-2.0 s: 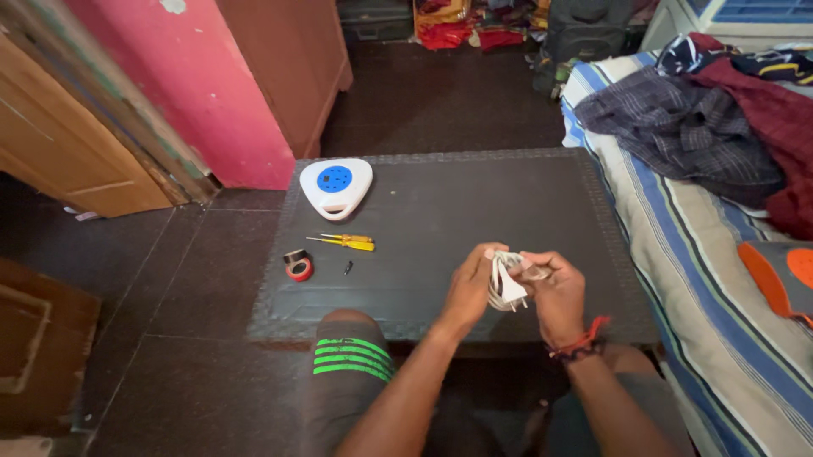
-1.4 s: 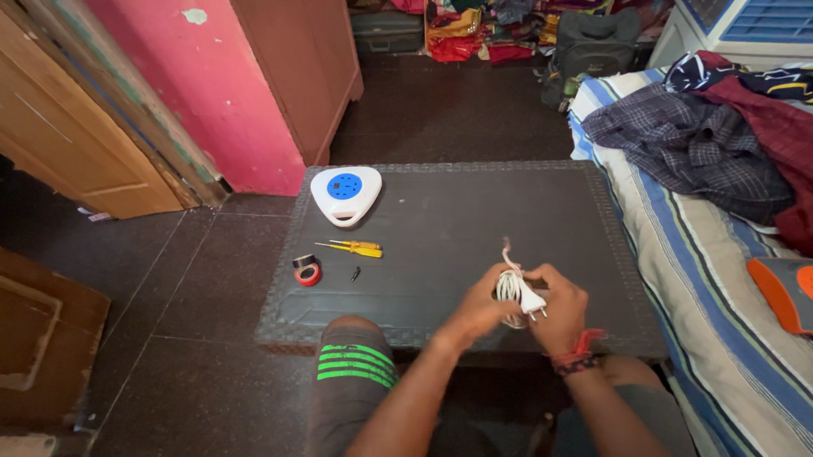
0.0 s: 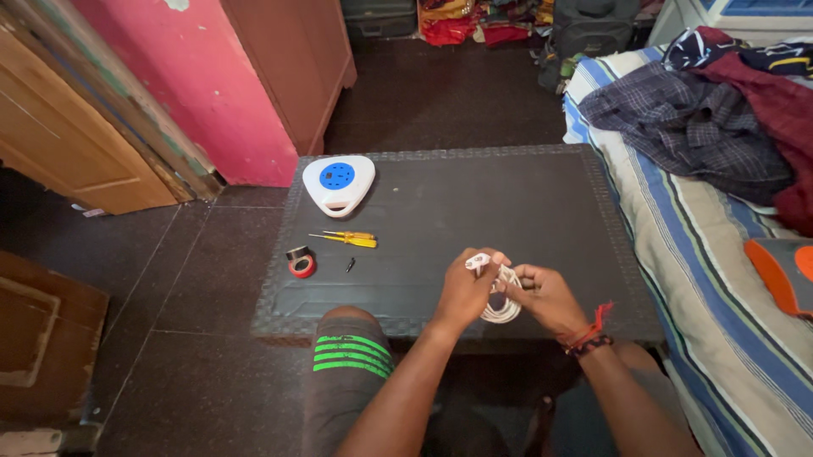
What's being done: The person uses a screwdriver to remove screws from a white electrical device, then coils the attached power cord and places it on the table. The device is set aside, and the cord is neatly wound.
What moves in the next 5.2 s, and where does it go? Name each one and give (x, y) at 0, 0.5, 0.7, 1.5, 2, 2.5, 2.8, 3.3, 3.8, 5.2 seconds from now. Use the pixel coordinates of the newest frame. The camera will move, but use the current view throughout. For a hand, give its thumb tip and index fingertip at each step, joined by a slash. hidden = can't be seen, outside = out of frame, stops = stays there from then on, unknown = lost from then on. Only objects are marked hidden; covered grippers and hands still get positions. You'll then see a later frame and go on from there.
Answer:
coiled white power cord with plug: (498, 289) (504, 287) (505, 286) (498, 276) (503, 283) (504, 291) (510, 287) (514, 308) (525, 299) (505, 291)
left hand: (500, 262)/(502, 262) (496, 276)/(498, 260) (500, 275)/(501, 261) (488, 246)/(494, 253) (497, 264)/(501, 258) (506, 265)/(507, 263) (508, 277)/(508, 264) (535, 311)/(519, 284) (535, 308)/(531, 277) (513, 280)/(522, 256)
right hand: (503, 289)/(500, 286) (511, 290)/(504, 272) (505, 286)/(496, 275) (524, 283)/(505, 272) (525, 271)/(509, 270) (514, 295)/(501, 295) (532, 272)/(526, 267) (523, 258)/(519, 259) (530, 258)/(521, 260) (518, 287)/(514, 261)

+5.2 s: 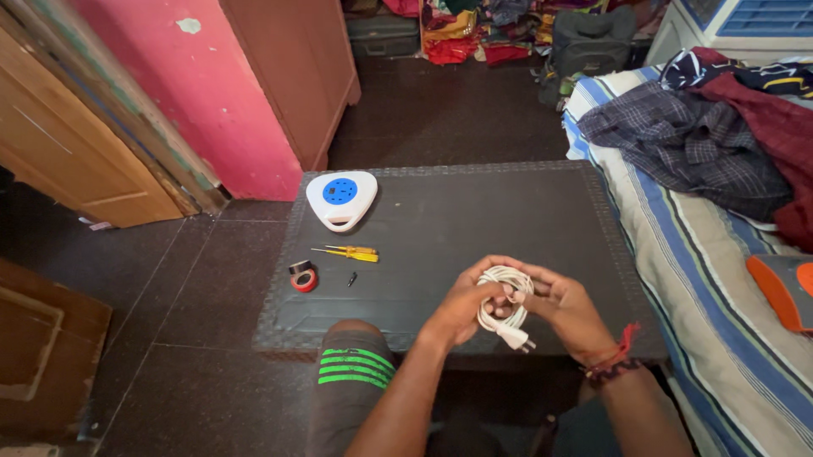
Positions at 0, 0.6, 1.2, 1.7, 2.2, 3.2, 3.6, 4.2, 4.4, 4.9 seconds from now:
coiled white power cord with plug: (504, 301) (522, 296) (515, 308) (514, 316) (522, 311) (530, 294) (535, 287) stops
left hand: (512, 289)/(520, 265) (499, 284)/(504, 276) (509, 295)/(503, 286) (512, 287)/(509, 298) (505, 280)/(511, 289) (517, 282)/(511, 259) (532, 295)/(524, 263) (526, 309)/(517, 272) (517, 282)/(506, 273) (488, 261)/(494, 255)
right hand: (517, 296)/(512, 271) (530, 284)/(526, 268) (516, 293)/(520, 275) (521, 296)/(525, 283) (524, 293)/(528, 282) (540, 278)/(538, 277) (550, 277)/(547, 275) (541, 280)/(542, 275) (537, 279)/(536, 276) (544, 277)/(540, 268)

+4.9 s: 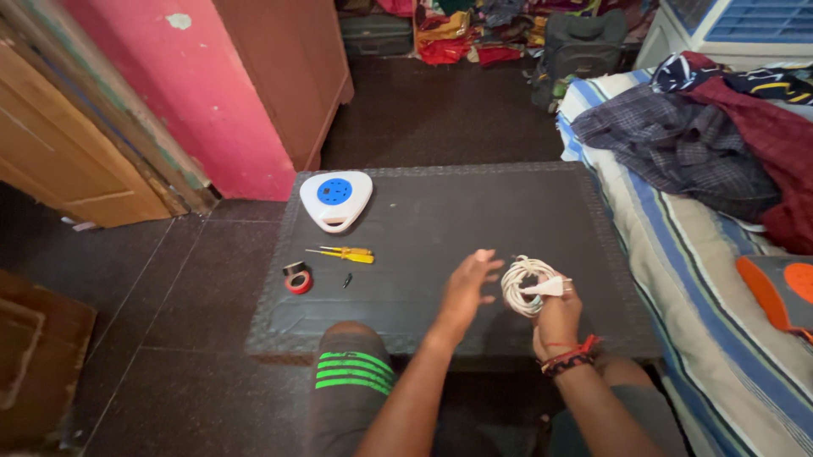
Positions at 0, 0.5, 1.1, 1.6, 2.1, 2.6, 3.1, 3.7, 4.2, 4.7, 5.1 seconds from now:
coiled white power cord with plug: (530, 286) (503, 293) (448, 247) (345, 207) (349, 195) (370, 188) stops
orange and grey extension reel: (780, 289) (780, 289) (780, 289) (780, 289) (780, 289) (780, 289) (780, 289) (780, 289) outside (754, 260) (497, 266)
left hand: (486, 261)/(492, 254) (492, 282)/(498, 288) (438, 255)/(441, 245) (352, 216)/(334, 213) (352, 202)/(344, 189) (437, 219)/(433, 180) outside (805, 397)/(800, 342) (771, 373)/(768, 321) (660, 302)/(654, 265) (417, 293)/(398, 267)
right hand: (542, 277)/(538, 268) (531, 271)/(512, 261) (501, 279)/(493, 269) (498, 276)/(505, 264) (492, 290)/(497, 275) (542, 247)/(556, 217) outside outside (801, 293)/(782, 290) (751, 294)/(754, 292) (518, 289)/(532, 268)

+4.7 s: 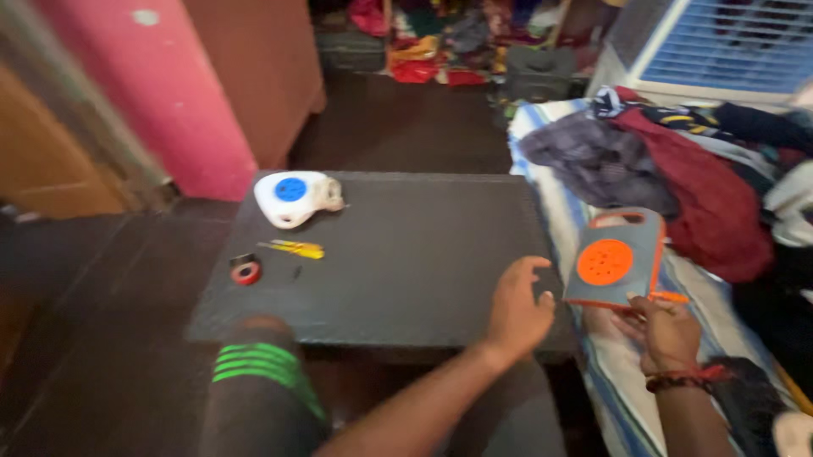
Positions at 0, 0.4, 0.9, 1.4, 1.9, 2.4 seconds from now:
coiled white power cord with plug: (329, 194) (329, 194) (329, 194) (314, 202) (299, 184) (271, 194)
orange and grey extension reel: (615, 260) (379, 259) (366, 255) (368, 243) stops
left hand: (547, 296)/(543, 264) (354, 290)/(340, 266) (322, 259)/(303, 246) (291, 239)/(262, 229) (274, 244)/(248, 237) (307, 272)/(284, 262)
right hand: (633, 297)/(638, 296) (440, 286)/(453, 268) (380, 307)/(399, 285) (300, 222)/(312, 203) (293, 197)/(293, 178) (272, 210)/(267, 199)

